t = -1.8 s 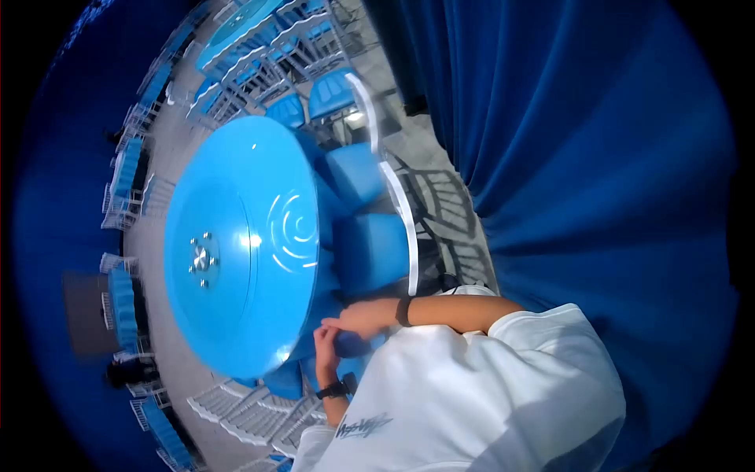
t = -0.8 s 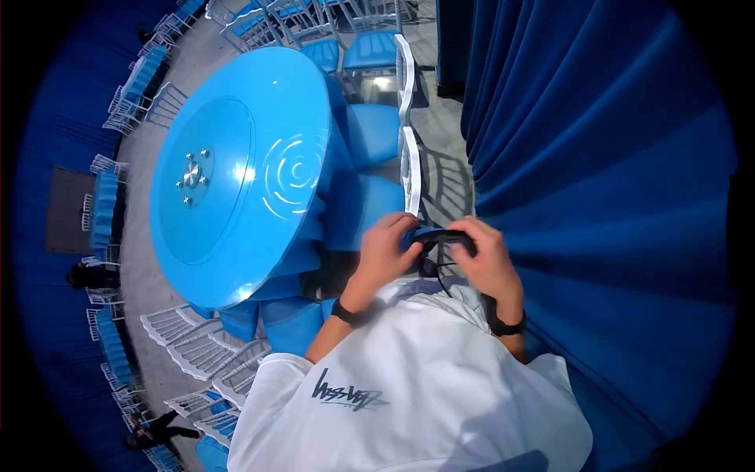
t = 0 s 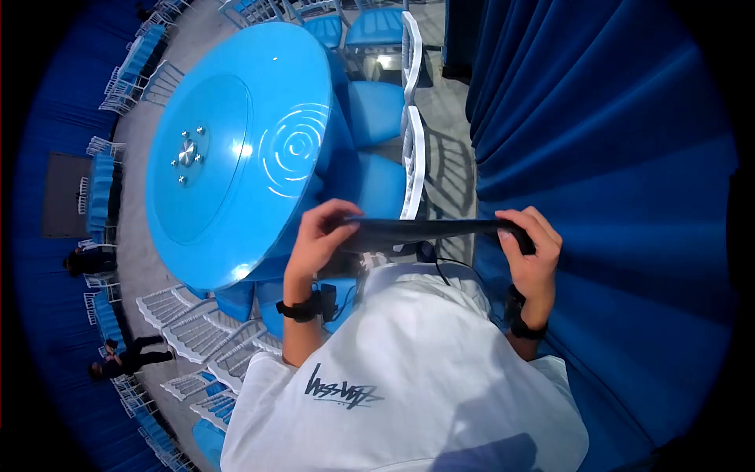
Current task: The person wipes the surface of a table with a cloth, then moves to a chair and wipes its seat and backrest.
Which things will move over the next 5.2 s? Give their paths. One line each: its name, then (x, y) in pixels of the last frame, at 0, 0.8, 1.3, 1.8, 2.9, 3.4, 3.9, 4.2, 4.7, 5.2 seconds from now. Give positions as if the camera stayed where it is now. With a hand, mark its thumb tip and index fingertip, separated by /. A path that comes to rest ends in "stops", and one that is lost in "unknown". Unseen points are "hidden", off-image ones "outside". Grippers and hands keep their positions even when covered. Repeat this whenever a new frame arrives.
blue and dark grey cloth: (427, 232) (412, 230) (413, 226) (418, 182) (418, 177) (417, 168) (417, 155) (415, 145) (415, 112) (417, 120)
left hand: (354, 226)/(359, 215) (356, 227)/(357, 219) (347, 212)/(350, 207) (422, 225)/(404, 199) (426, 194)/(408, 177) (429, 188)/(411, 174) (431, 175)/(415, 163) (441, 162)/(416, 155) (442, 171)/(417, 161) (439, 182)/(419, 164)
right hand: (503, 232)/(503, 214) (511, 210)/(512, 194) (478, 196)/(482, 184) (421, 149)/(428, 152) (417, 131)/(429, 128) (412, 124)/(422, 124) (411, 115)/(422, 102) (410, 112)/(416, 92) (413, 118)/(418, 101) (421, 112)/(424, 106)

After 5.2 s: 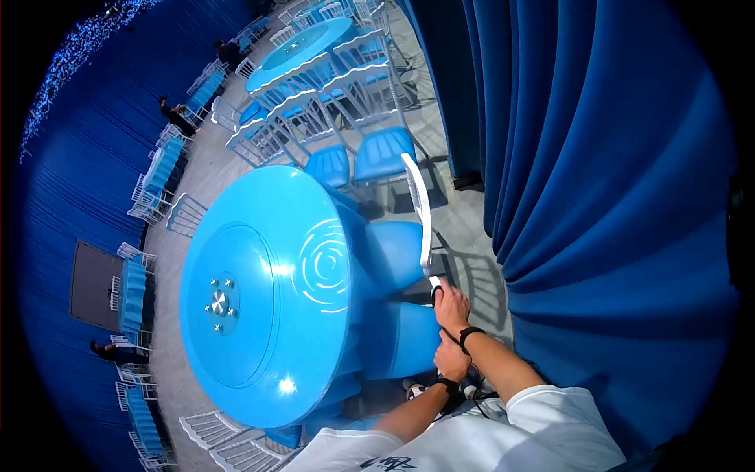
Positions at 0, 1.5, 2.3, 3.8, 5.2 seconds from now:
blue and dark grey cloth: (436, 295) (449, 372) (449, 385) (447, 407) (431, 411)
left hand: (465, 350)/(444, 337) (462, 372)/(444, 360) (456, 394)/(441, 377) (445, 414)/(437, 403) (407, 424)/(402, 418)
right hand: (439, 290)/(441, 279) (450, 355)/(458, 339) (448, 372)/(454, 366) (440, 406)/(455, 394) (439, 406)/(455, 405)

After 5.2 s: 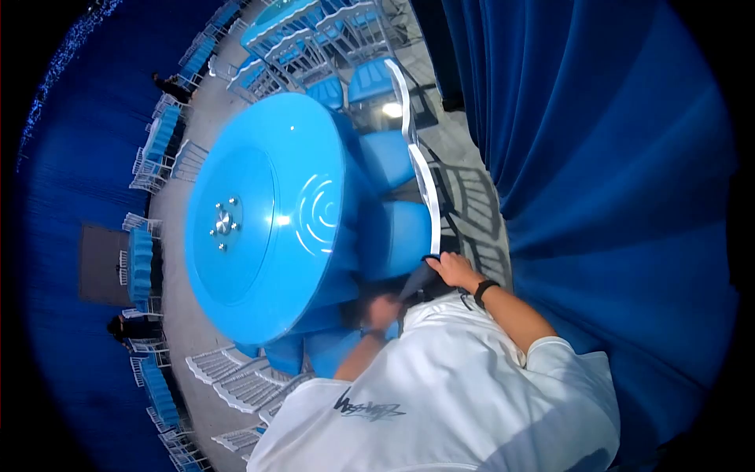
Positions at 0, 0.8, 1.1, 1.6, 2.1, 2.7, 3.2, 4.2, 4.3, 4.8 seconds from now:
blue and dark grey cloth: (422, 281) (426, 282) (424, 282) (425, 283) (427, 283) (434, 278) (433, 278) (435, 279) (435, 279) (434, 270)
left hand: (401, 304)/(395, 300) (399, 303)/(395, 300) (398, 305)/(396, 304) (400, 305)/(399, 305) (399, 307)/(396, 307) (397, 316)/(398, 316) (398, 315)/(399, 316) (397, 316)/(398, 317) stops
right hand: (427, 261)/(445, 267) (428, 260)/(443, 265) (428, 259)/(445, 266) (428, 259)/(443, 265) (428, 259)/(444, 264) (428, 258)/(444, 265) (427, 259)/(444, 265) (425, 258)/(445, 263) (425, 257)/(446, 263) (426, 244)/(445, 254)

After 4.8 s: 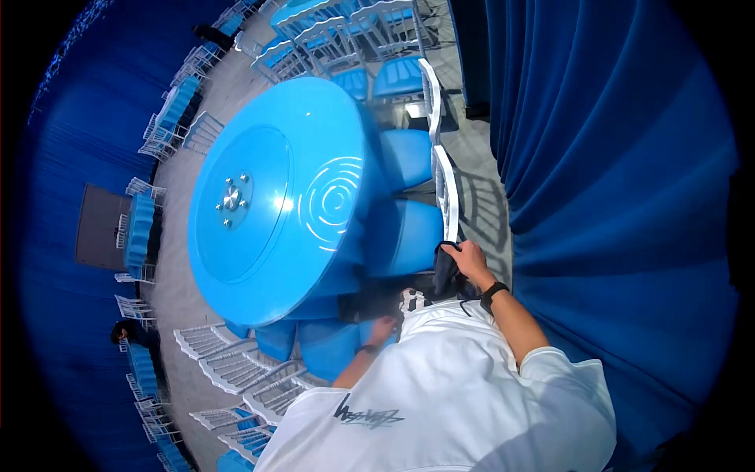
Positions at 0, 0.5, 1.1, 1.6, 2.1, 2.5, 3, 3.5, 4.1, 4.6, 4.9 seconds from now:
blue and dark grey cloth: (446, 273) (450, 256) (454, 234) (451, 226) (447, 207) (445, 187) (446, 190) (444, 189) hidden hidden hidden
left hand: (396, 319)/(397, 321) (388, 321)/(390, 321) (382, 321)/(384, 322) (373, 319)/(376, 321) (362, 313)/(364, 314) (368, 310)/(370, 310) (390, 365)/(393, 367) (391, 357)/(394, 356) (393, 351)/(398, 351) (384, 364)/(390, 361) (495, 376)/(499, 376)
right hand: (442, 246)/(459, 258) (449, 218)/(467, 230) (450, 190)/(468, 192) (442, 175)/(458, 176) (436, 152)/(452, 156) (438, 136)/(449, 147) (436, 139)/(447, 148) (420, 194)/(438, 197) (342, 248)/(358, 240) (367, 252)/(381, 243) (395, 271)/(408, 262)

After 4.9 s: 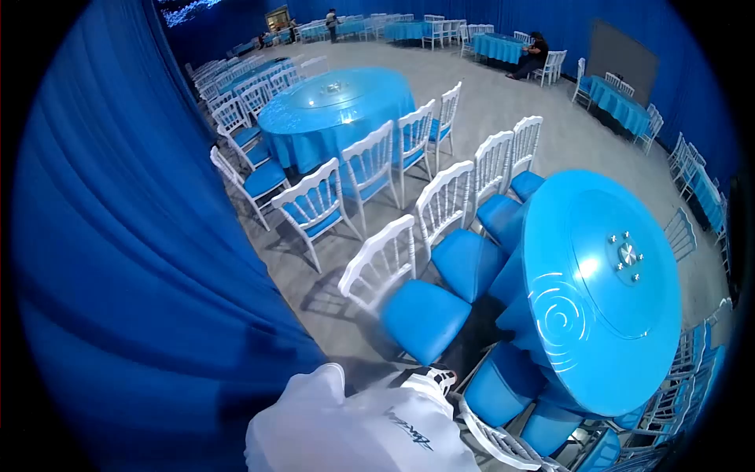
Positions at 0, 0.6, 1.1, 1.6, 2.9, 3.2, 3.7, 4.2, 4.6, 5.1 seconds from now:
blue and dark grey cloth: hidden hidden (391, 291) (351, 249) (388, 219) (370, 227) (353, 241) (346, 258) (346, 278) (369, 301)
left hand: (351, 381)/(348, 383) (353, 316)/(353, 315) (354, 270)/(352, 269) (354, 268)/(353, 268) (352, 270)/(351, 271) (355, 271)/(353, 271) (351, 266)/(351, 270) (343, 286)/(348, 278) (322, 272)/(325, 272) (368, 241)/(366, 228)
right hand: (496, 383)/(492, 394) (454, 380)/(452, 391) (409, 279)/(402, 284) (347, 262)/(351, 258) (384, 219)/(390, 215) (366, 232)/(372, 230) (346, 252)/(349, 252) (334, 272)/(337, 266) (333, 297)/(333, 287) (366, 315)/(368, 325)

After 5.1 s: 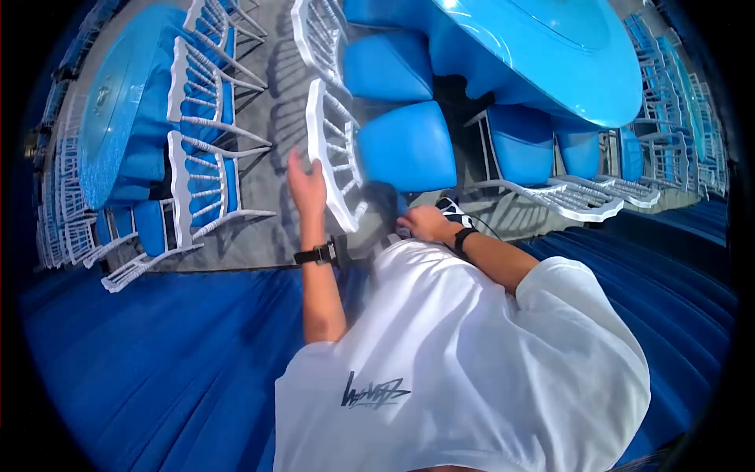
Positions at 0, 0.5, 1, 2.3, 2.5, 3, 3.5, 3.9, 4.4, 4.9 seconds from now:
blue and dark grey cloth: (383, 205) (441, 151) (400, 138) (386, 133) (384, 133) (389, 142) stops
left hand: (317, 160)/(294, 149) (325, 129)/(312, 138) (321, 128)/(312, 134) stops
right hand: (400, 222)/(409, 226) (460, 138)/(454, 154) (395, 137)/(391, 132) (359, 138)/(342, 131) (359, 140)/(343, 129) (399, 157)/(389, 146) (352, 130)/(355, 129) (343, 129)/(347, 133) (343, 129)/(349, 134) (342, 136)/(352, 136)

